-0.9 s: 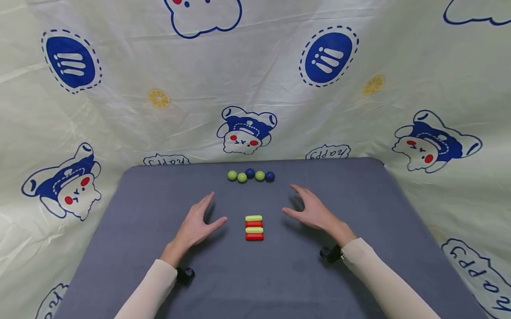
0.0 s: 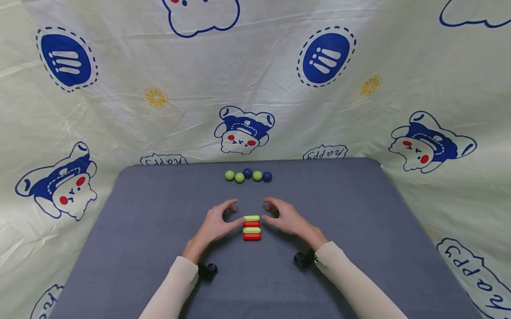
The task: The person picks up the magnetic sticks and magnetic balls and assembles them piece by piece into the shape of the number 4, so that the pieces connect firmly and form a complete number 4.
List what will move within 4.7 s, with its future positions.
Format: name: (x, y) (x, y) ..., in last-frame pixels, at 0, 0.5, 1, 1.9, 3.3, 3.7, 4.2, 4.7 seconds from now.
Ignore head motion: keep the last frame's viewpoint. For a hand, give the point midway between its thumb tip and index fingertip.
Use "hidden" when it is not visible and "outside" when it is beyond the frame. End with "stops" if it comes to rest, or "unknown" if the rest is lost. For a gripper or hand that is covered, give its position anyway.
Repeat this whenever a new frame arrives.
yellow-green magnetic stick: (252, 218) (252, 218) (251, 218) (250, 217) (251, 201) stops
left hand: (251, 209) (254, 213) (255, 216) (253, 216) (256, 201) (256, 198) stops
right hand: (271, 208) (266, 212) (266, 214) (263, 214) (264, 200) (264, 196) stops

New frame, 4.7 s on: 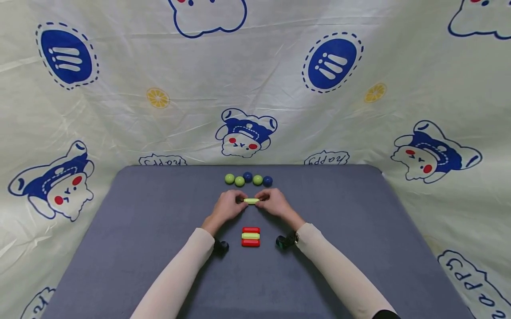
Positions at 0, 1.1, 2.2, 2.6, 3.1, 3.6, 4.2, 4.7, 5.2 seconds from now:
green magnetic ball: (229, 179) (229, 179) (229, 179) (229, 179) (230, 180) (227, 185) (233, 194) (237, 199) (238, 200)
left hand: (257, 200) (258, 201) (255, 194) (238, 178) (242, 179) (238, 183) (244, 192) (247, 198) (248, 198)

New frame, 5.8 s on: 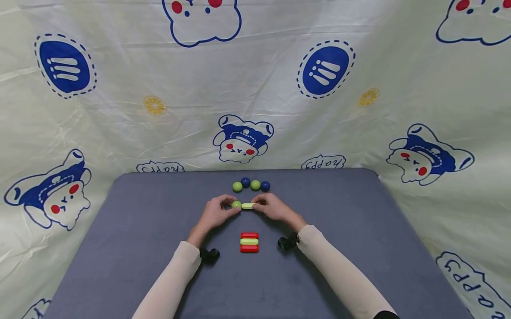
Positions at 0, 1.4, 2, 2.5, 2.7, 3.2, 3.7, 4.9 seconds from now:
blue magnetic ball: (265, 186) (265, 186) (266, 185) (266, 185) (267, 186) (269, 187) (269, 192) (262, 204)
right hand: (260, 204) (276, 183) (275, 184) (277, 184) (278, 185) (278, 186) (278, 190) (272, 202)

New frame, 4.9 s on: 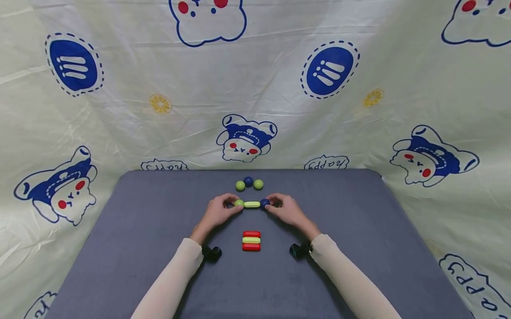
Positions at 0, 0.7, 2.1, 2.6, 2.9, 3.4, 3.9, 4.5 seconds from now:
yellow-green magnetic stick: (252, 205) (252, 204) (243, 205) (238, 204) stops
green magnetic ball: (239, 204) (239, 203) (235, 196) stops
blue magnetic ball: (265, 204) (265, 204) (251, 215) (241, 217) stops
right hand: (275, 202) (274, 201) (262, 212) (255, 217) (260, 222) (261, 230) stops

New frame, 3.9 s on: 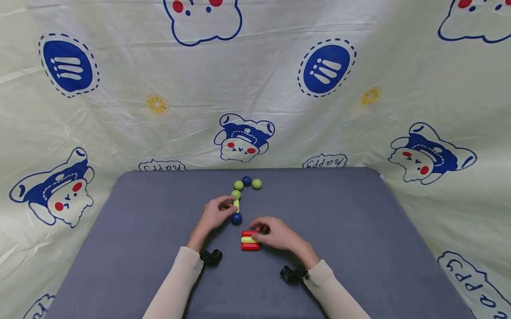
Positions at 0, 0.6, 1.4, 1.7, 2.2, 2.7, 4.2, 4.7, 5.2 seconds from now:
red magnetic stick: (250, 233) (250, 234) (254, 230) (255, 227) (254, 220) stops
right hand: (260, 230) (262, 231) (267, 226) (268, 223) (267, 217) (264, 216) (268, 209) (272, 183) (270, 180)

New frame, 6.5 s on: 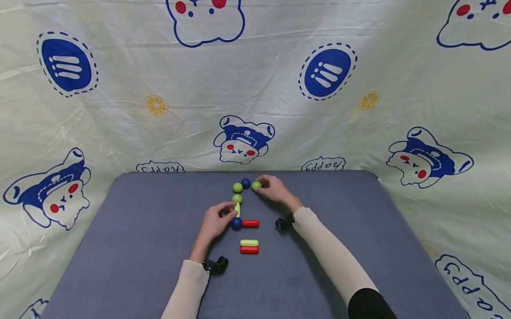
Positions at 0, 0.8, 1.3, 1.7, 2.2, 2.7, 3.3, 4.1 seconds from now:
green magnetic ball: (256, 186) (261, 191) (262, 201) (265, 209) (268, 216) (268, 219) stops
right hand: (264, 185) (270, 189) (271, 199) (274, 208) (277, 215) (278, 218) stops

